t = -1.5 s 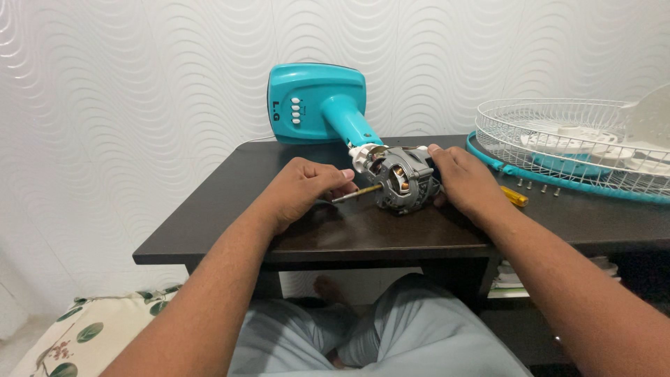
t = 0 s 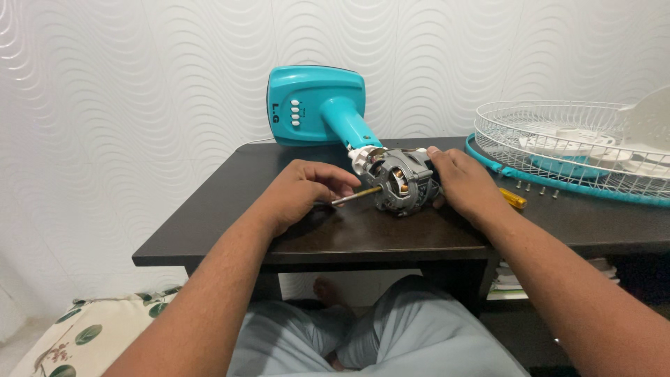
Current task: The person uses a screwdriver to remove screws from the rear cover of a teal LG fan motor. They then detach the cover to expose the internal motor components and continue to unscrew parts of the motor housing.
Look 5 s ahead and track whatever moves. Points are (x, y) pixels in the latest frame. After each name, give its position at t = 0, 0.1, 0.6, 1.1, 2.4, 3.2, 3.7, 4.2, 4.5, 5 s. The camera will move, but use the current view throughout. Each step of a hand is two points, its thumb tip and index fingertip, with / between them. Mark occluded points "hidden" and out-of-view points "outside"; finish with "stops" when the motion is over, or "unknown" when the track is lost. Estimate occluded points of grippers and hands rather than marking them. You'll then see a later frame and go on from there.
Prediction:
teal table fan with exposed motor: (358, 135) (357, 134) (357, 134) (358, 134) (354, 135) (344, 139) (338, 110) (337, 123) (335, 122) (328, 122)
yellow-handled screwdriver: (508, 196) (508, 196) (508, 196) (508, 196) (508, 196) (508, 196) (508, 196) (466, 192) (448, 190) (425, 186)
left hand: (331, 200)/(354, 189) (330, 201)/(358, 188) (328, 203)/(348, 199) (335, 188)/(353, 194) (330, 209)/(348, 190) (314, 153)/(314, 158) (418, 144)/(385, 151) (404, 160)/(374, 165) (395, 154)/(370, 161) (392, 149)/(383, 152)
right hand: (431, 147)/(433, 176) (432, 147)/(433, 176) (431, 147)/(434, 176) (432, 147)/(434, 177) (431, 156)/(428, 159) (402, 178)/(409, 193) (434, 153)/(431, 165) (449, 192)/(444, 178) (443, 196)/(452, 197) (425, 188)/(423, 195)

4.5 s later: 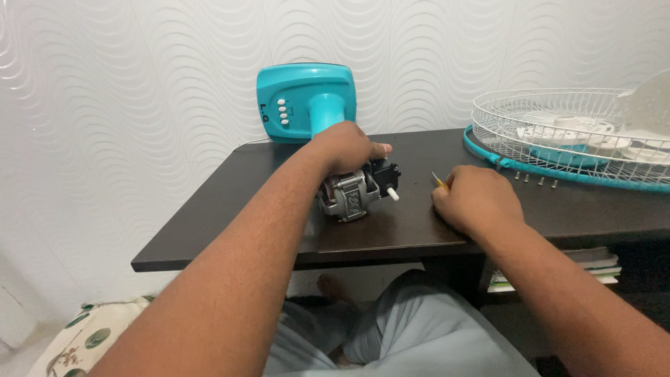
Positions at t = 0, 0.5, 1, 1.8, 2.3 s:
yellow-handled screwdriver: (444, 186) (419, 184) stops
left hand: (390, 151)/(366, 160) (387, 146)/(378, 150) (399, 162)/(379, 158) stops
right hand: (441, 192)/(450, 192) (420, 186)/(419, 193) (421, 195)/(426, 194) stops

